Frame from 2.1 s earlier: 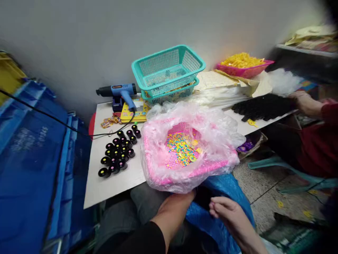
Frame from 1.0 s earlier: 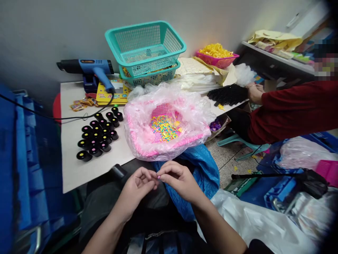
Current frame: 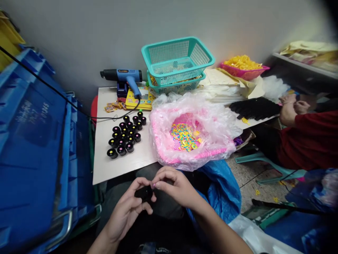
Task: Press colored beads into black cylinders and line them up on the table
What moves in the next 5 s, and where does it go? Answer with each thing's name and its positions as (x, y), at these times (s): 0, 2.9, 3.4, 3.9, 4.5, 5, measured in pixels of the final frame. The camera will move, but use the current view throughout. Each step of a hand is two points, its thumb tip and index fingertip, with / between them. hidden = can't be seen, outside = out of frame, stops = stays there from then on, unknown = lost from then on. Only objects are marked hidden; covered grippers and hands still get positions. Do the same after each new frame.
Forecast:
black cylinder: (144, 193) (129, 155) stops
pink bead: (153, 186) (129, 154) stops
left hand: (144, 198)/(149, 186) (135, 156)/(124, 151) (204, 187)/(201, 183) (212, 179)/(211, 175) (189, 187)/(191, 180) (184, 187)/(186, 184)
right hand: (154, 185)/(152, 186) (178, 132)/(176, 133) (221, 171)/(220, 169) (223, 178)/(220, 177) (189, 184)/(187, 179) (196, 190)/(186, 178)

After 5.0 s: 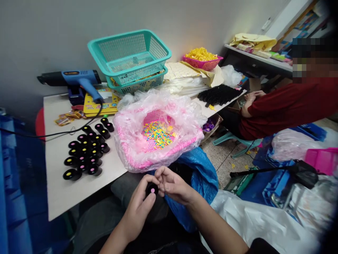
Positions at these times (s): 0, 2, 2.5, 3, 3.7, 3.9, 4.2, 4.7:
black cylinder: (152, 190) (81, 182) stops
black cylinder: hidden hidden hidden (184, 172) (151, 195) (151, 194) (153, 196) (142, 187)
pink bead: (153, 190) (78, 182) stops
pink bead: hidden hidden (192, 157) (178, 171) (155, 195) (156, 194) (150, 191) (140, 186)
right hand: (163, 193)/(157, 181) (170, 135)/(173, 134) (190, 160)/(194, 159) (195, 172)/(194, 168) (155, 198)/(154, 195) (155, 198)/(156, 195) (158, 202)/(161, 185) (140, 203)/(138, 176)

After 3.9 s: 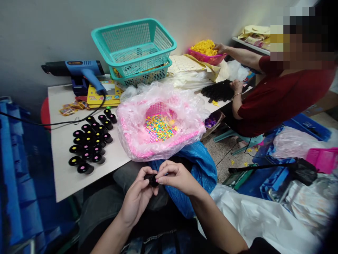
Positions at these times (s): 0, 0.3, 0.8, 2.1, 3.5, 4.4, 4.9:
black cylinder: (152, 180) (154, 182) (144, 174) (113, 152) (108, 151) stops
pink bead: (157, 180) (151, 177) (142, 172) (113, 150) (107, 150) stops
left hand: (150, 178)/(152, 173) (152, 180)/(155, 176) (138, 169)/(147, 165) (114, 152)/(111, 147) unknown
right hand: (156, 183)/(156, 181) (159, 186)/(161, 172) (142, 187)/(140, 163) (161, 131)/(160, 133) (177, 124)/(178, 126) (146, 173)/(144, 171) (143, 178)/(147, 168)

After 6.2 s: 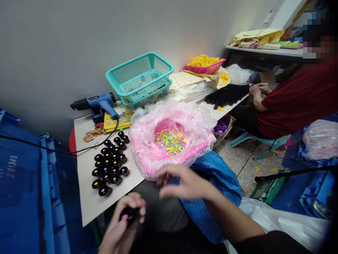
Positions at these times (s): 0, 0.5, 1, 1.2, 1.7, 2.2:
black cylinder: (128, 215) (83, 205) (91, 193) stops
pink bead: (125, 217) (83, 203) (88, 192) stops
left hand: (127, 212)/(132, 206) (90, 201)/(84, 197) (119, 207)/(112, 198) (188, 189)/(191, 186) (205, 170)/(202, 169) (175, 185)/(175, 177)
right hand: (158, 189)/(151, 176) (172, 154)/(170, 155) (181, 145)/(180, 145) (200, 164)/(198, 162) (197, 180)/(197, 180) (186, 183)/(186, 182)

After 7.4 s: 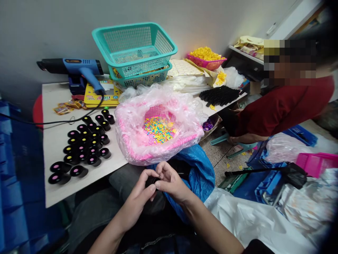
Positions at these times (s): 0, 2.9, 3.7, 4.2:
black cylinder: (59, 179) (66, 178) (73, 175) (73, 175)
black cylinder: (152, 183) (56, 166) (64, 161) (64, 161)
left hand: (154, 183)/(158, 178) (85, 169)/(44, 163) (179, 178)/(180, 177) unknown
right hand: (156, 186)/(160, 175) (159, 125)/(158, 126) (161, 124)/(158, 126) (161, 125)/(160, 125)

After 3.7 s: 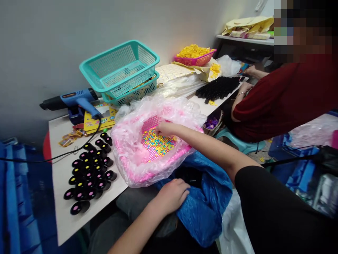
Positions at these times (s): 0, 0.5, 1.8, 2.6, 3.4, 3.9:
black cylinder: hidden hidden (129, 208) (148, 209) (180, 186) (190, 179)
yellow bead: hidden hidden hidden (160, 189) (188, 181) (197, 179)
right hand: (160, 135)/(158, 137) (160, 137)/(160, 136) (137, 195)/(140, 190) (159, 191)/(159, 188) (191, 195)/(192, 194) (197, 178)/(195, 179)

